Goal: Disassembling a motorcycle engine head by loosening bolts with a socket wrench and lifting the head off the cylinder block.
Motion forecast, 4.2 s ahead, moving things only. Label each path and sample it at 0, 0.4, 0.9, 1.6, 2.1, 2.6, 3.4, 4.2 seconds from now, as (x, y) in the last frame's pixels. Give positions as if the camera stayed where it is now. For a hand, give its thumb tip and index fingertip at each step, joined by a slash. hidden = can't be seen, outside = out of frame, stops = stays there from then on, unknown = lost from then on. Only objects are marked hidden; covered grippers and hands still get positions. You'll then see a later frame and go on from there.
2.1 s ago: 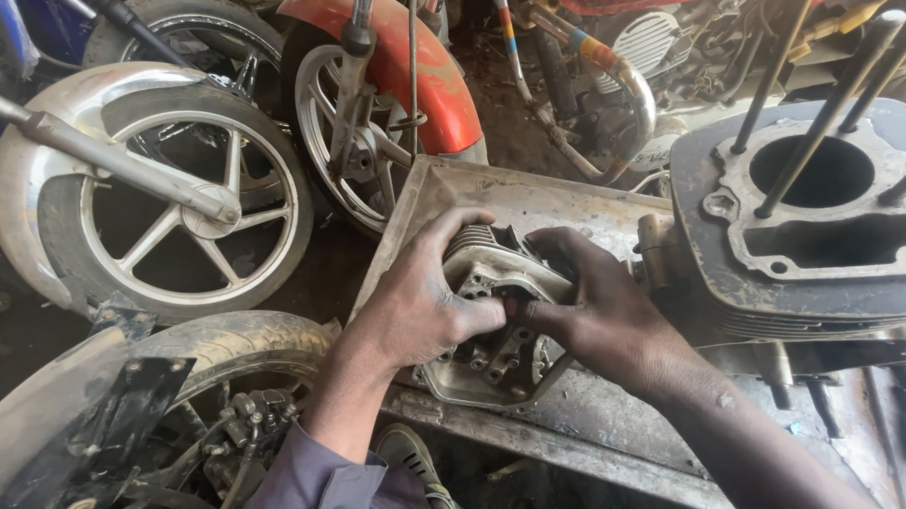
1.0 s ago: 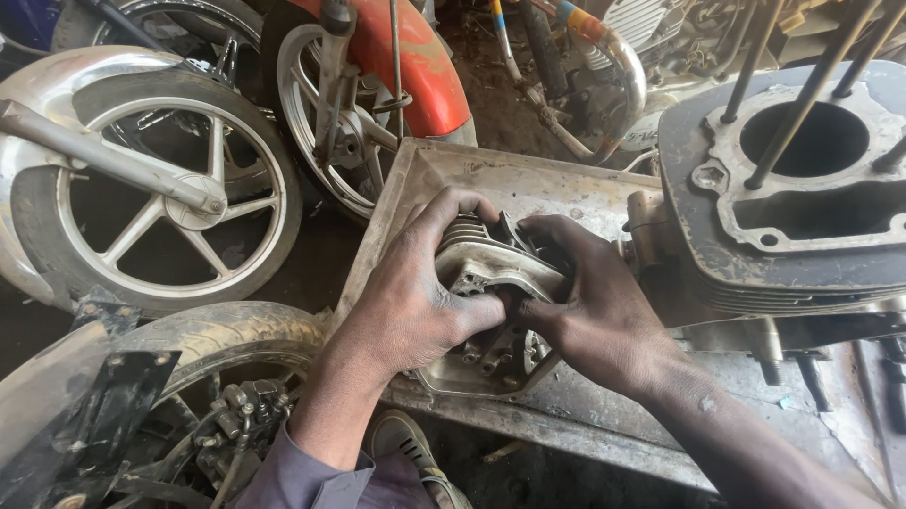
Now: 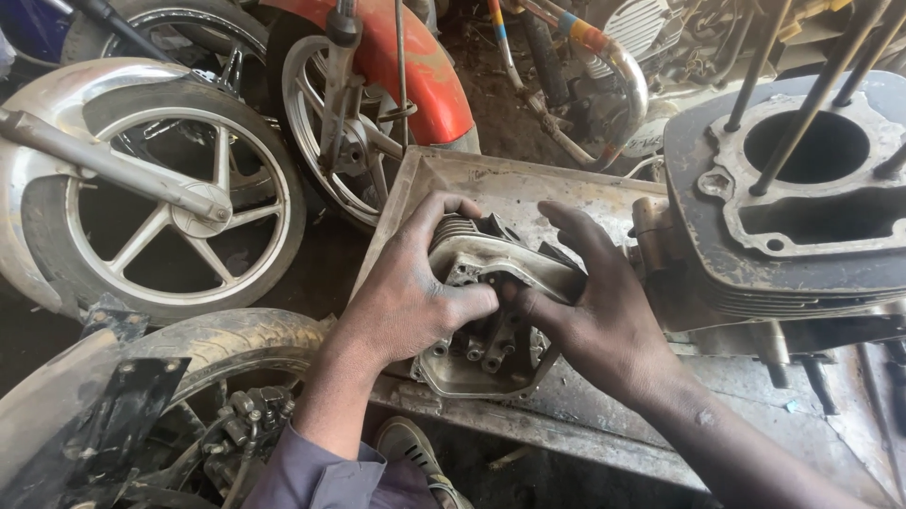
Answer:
finned aluminium cylinder head: (495, 308) (490, 307) (491, 299) (494, 303) (497, 310) (499, 312) (494, 306) (478, 277)
left hand: (482, 295)/(485, 227) (468, 273)/(458, 226) (477, 274)/(458, 217) (480, 268)/(459, 220) (480, 277)/(467, 216) (477, 280)/(481, 224) (476, 272)/(461, 228) (434, 230)/(418, 199)
right hand: (501, 286)/(538, 204) (482, 301)/(581, 219) (483, 286)/(548, 207) (487, 280)/(529, 222) (489, 294)/(539, 222) (490, 296)/(539, 224) (484, 302)/(530, 227) (507, 334)/(554, 246)

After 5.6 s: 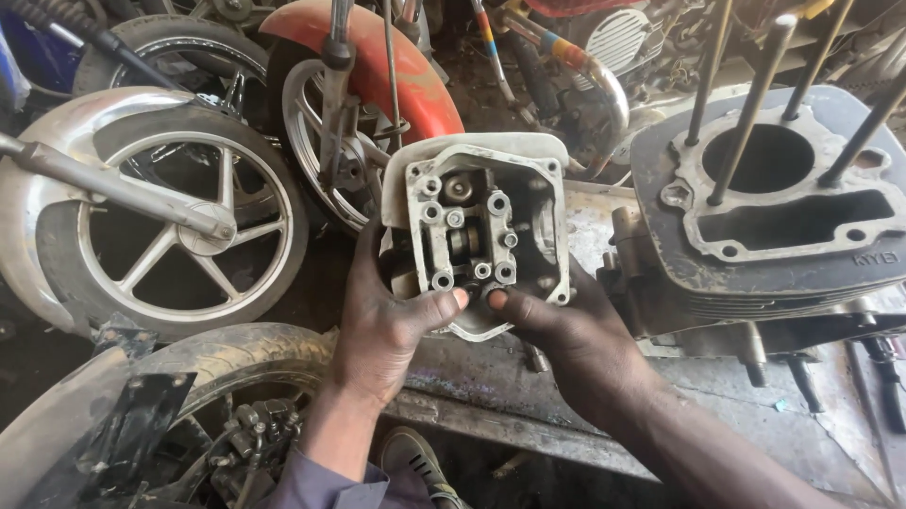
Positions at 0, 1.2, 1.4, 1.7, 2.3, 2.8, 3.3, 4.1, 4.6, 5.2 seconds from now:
finned aluminium cylinder head: (477, 236) (498, 258) stops
left hand: (460, 296)/(419, 199) (467, 316)/(455, 203) (475, 317)/(458, 198) (483, 314)/(467, 200) (462, 308)/(472, 212) (472, 317)/(472, 212) (472, 310)/(472, 192) (464, 306)/(459, 219) (478, 309)/(474, 215) (469, 310)/(475, 212)
right hand: (489, 297)/(493, 265) (479, 314)/(498, 270) (482, 312)/(504, 262) (488, 311)/(522, 247) (479, 312)/(508, 261) (480, 314)/(534, 240) (484, 305)/(548, 214) (479, 313)/(509, 263) (477, 313)/(529, 242) (478, 310)/(526, 249)

